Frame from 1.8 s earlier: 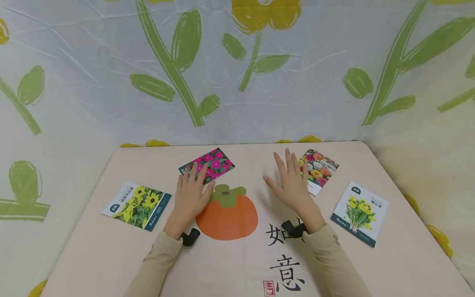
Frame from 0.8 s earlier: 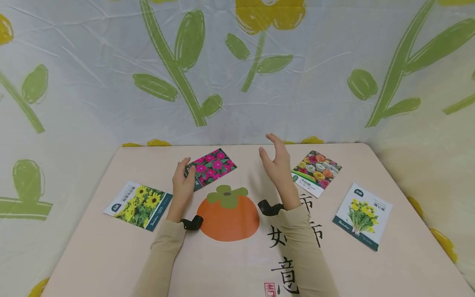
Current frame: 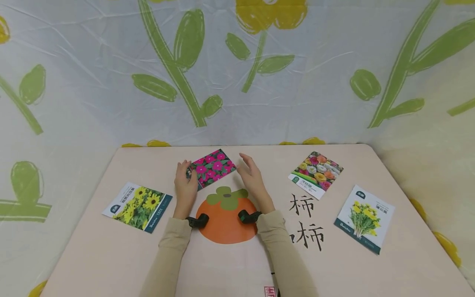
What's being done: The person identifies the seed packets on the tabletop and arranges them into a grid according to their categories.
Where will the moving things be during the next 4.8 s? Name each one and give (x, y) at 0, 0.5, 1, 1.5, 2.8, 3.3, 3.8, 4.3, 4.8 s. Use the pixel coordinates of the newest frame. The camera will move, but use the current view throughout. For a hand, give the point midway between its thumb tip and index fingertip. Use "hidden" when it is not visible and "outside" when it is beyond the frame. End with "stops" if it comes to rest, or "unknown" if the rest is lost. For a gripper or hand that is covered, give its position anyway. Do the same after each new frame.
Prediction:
left hand: (200, 166) (206, 170) (206, 171) (206, 171) (208, 176) (209, 177) (212, 179) (216, 181) (218, 182)
right hand: (246, 159) (238, 169) (234, 173) (234, 174) (237, 169) (238, 167) (238, 165) (238, 165) (232, 170)

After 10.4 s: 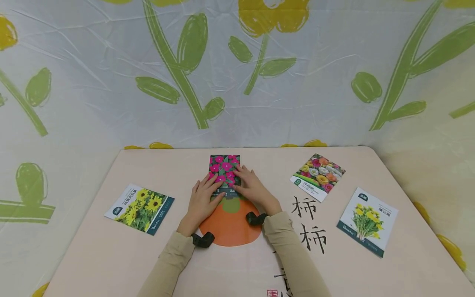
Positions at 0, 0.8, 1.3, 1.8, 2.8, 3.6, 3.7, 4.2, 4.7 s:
multicolored flower seed packet: (318, 177) (318, 177) (318, 177) (318, 177) (318, 176) (316, 175) (314, 175) (308, 174) hidden
right hand: (241, 179) (241, 179) (251, 167) (293, 154) (319, 171) (315, 172) (314, 172) (308, 172) unknown

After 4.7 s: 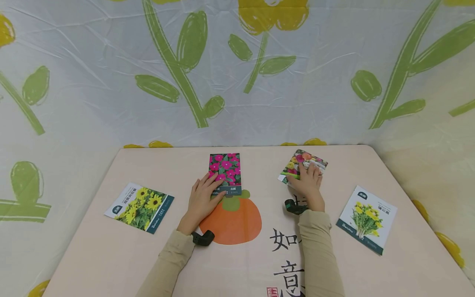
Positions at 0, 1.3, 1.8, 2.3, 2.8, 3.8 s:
multicolored flower seed packet: hidden hidden (289, 171) (285, 171) (281, 171) (272, 171)

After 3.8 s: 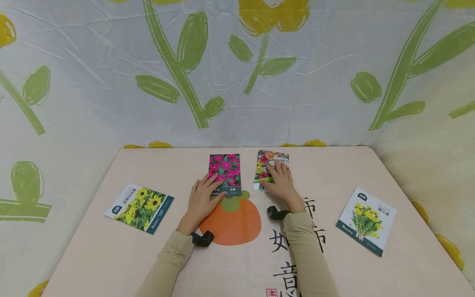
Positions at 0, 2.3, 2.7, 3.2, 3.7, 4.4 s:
multicolored flower seed packet: (272, 172) (261, 173) stops
right hand: (272, 172) (262, 176) (262, 177) unknown

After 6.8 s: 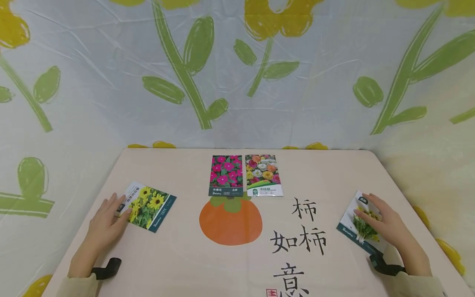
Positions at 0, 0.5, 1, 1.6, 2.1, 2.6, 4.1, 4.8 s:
sunflower seed packet: (142, 207) (142, 207) (143, 207) (144, 208) (150, 212) (155, 214) (165, 220) (170, 226)
left hand: (135, 204) (137, 204) (151, 205) (157, 208) (162, 212) (165, 215) (178, 224) (183, 229)
right hand: (368, 203) (369, 212) (363, 215) stops

